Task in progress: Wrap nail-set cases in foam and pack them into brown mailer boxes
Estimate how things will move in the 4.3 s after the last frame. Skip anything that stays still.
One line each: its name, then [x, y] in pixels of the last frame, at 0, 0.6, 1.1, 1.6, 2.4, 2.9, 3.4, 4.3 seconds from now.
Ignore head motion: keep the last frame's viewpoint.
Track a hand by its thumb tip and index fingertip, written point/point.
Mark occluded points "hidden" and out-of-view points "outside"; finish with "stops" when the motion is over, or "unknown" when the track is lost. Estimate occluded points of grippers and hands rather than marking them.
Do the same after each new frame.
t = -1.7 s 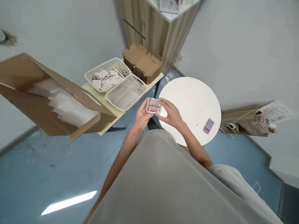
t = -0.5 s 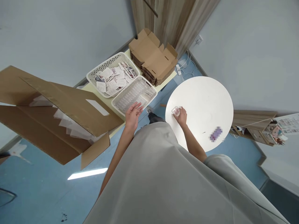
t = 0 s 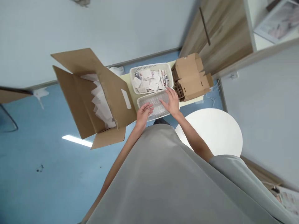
white foam sheet: hidden hidden hidden hidden [81, 138] [138, 171] [203, 150] [201, 160]
left hand: [151, 108]/[150, 103] [103, 116]/[95, 106] [100, 136]/[102, 132] [94, 155]/[97, 151] [80, 145]/[98, 140] [133, 184]/[131, 175] [204, 166]/[198, 154] [205, 163]/[197, 155]
right hand: [160, 99]/[163, 90] [108, 95]/[106, 81] [102, 113]/[102, 109] unknown

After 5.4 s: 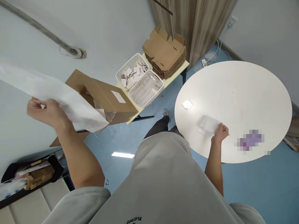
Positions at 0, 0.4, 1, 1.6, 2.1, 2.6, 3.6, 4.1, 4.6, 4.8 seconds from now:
small clear case of pink nails: [187, 105] [187, 105] [187, 105] [187, 105] [187, 105] [187, 105] [196, 117] [192, 127] hidden hidden
white foam sheet: [210, 125] [208, 120] [214, 120] [206, 110] [207, 111] [195, 117] [210, 120] [210, 120] [206, 114] [205, 111]
white foam sheet: [58, 96] [90, 102] hidden hidden hidden hidden hidden hidden hidden hidden
left hand: [58, 102]/[46, 107] [87, 99]/[81, 97] [219, 119]/[213, 119] [195, 121]/[200, 115] [201, 112]/[198, 115] [198, 110]/[197, 114] [189, 119]/[197, 113] [189, 126]/[197, 124] [190, 121]/[189, 122] [188, 120]/[188, 120]
right hand: [222, 122]/[221, 126] [222, 115]/[221, 121] [224, 130]/[221, 132] [199, 115]/[198, 117] [203, 118]/[201, 119] unknown

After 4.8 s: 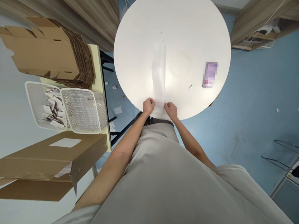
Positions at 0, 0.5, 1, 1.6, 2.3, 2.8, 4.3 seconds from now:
white foam sheet: [159, 81] [160, 81] [160, 79] [162, 74] [156, 77] [156, 79] [158, 80]
left hand: [154, 102]/[154, 101] [153, 103]/[154, 97] [155, 111]/[161, 100] [158, 99]/[158, 98] [157, 102]/[161, 91] [157, 105]/[160, 95] [156, 92]/[155, 88]
right hand: [165, 103]/[165, 105] [162, 103]/[163, 106] [164, 102]/[165, 102] [163, 99]/[164, 99] [162, 102]/[158, 94] [160, 104]/[158, 97] [158, 89]/[160, 86]

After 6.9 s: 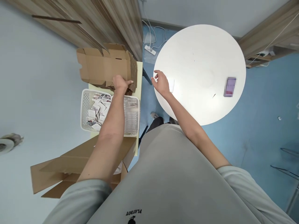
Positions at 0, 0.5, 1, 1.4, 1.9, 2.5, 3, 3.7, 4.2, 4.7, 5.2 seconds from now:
brown cardboard mailer box: hidden [99, 64] [115, 32] [211, 66] [192, 91] [190, 92] [190, 93] [190, 94] [189, 94] [190, 96] [192, 96]
right hand: [148, 76]/[151, 70] [128, 82]/[129, 76] [136, 84]/[136, 82] [214, 100]/[207, 106] [199, 91]/[201, 87] [187, 110]/[193, 93] [188, 110]/[190, 96] [187, 110]/[190, 96] [202, 107]/[200, 107] [193, 108]/[193, 107] [193, 106]/[194, 109]

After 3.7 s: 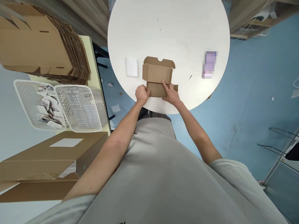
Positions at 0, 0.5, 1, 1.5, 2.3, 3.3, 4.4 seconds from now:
white foam sheet: [132, 67] [132, 67] [132, 67] [132, 67] [135, 80] [160, 93] [160, 99]
brown cardboard mailer box: [159, 78] [159, 79] [161, 81] [162, 81] [162, 82] [161, 81] [160, 94]
left hand: [147, 92]/[148, 91] [148, 91]/[148, 90] [150, 92]/[149, 90] [148, 88]/[146, 87] [133, 81]/[130, 75] [161, 91]/[158, 92] [151, 98]/[149, 87]
right hand: [160, 98]/[162, 81] [176, 93]/[176, 93] [167, 95]/[167, 94] [168, 93]/[170, 97] [170, 95]/[173, 94] [164, 93]/[163, 95] [168, 98]/[170, 90]

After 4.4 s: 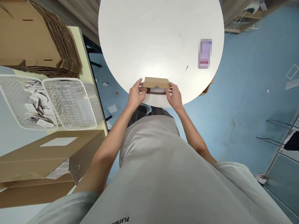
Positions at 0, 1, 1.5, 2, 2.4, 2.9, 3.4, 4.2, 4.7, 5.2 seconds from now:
brown cardboard mailer box: [156, 85] [157, 91] [157, 90] [158, 87] [158, 87] [156, 90] [156, 89] [156, 91] [159, 102] [179, 108]
left hand: [147, 90]/[145, 79] [150, 100]/[151, 98] [150, 97]/[150, 98] unknown
right hand: [165, 88]/[166, 81] [163, 98]/[164, 95] [166, 96]/[165, 94] [167, 95]/[166, 92] [166, 96]/[167, 92] [169, 94]/[167, 92] [166, 90]/[165, 91] [165, 91]/[166, 91] [169, 103]/[168, 107] [182, 115]/[184, 116]

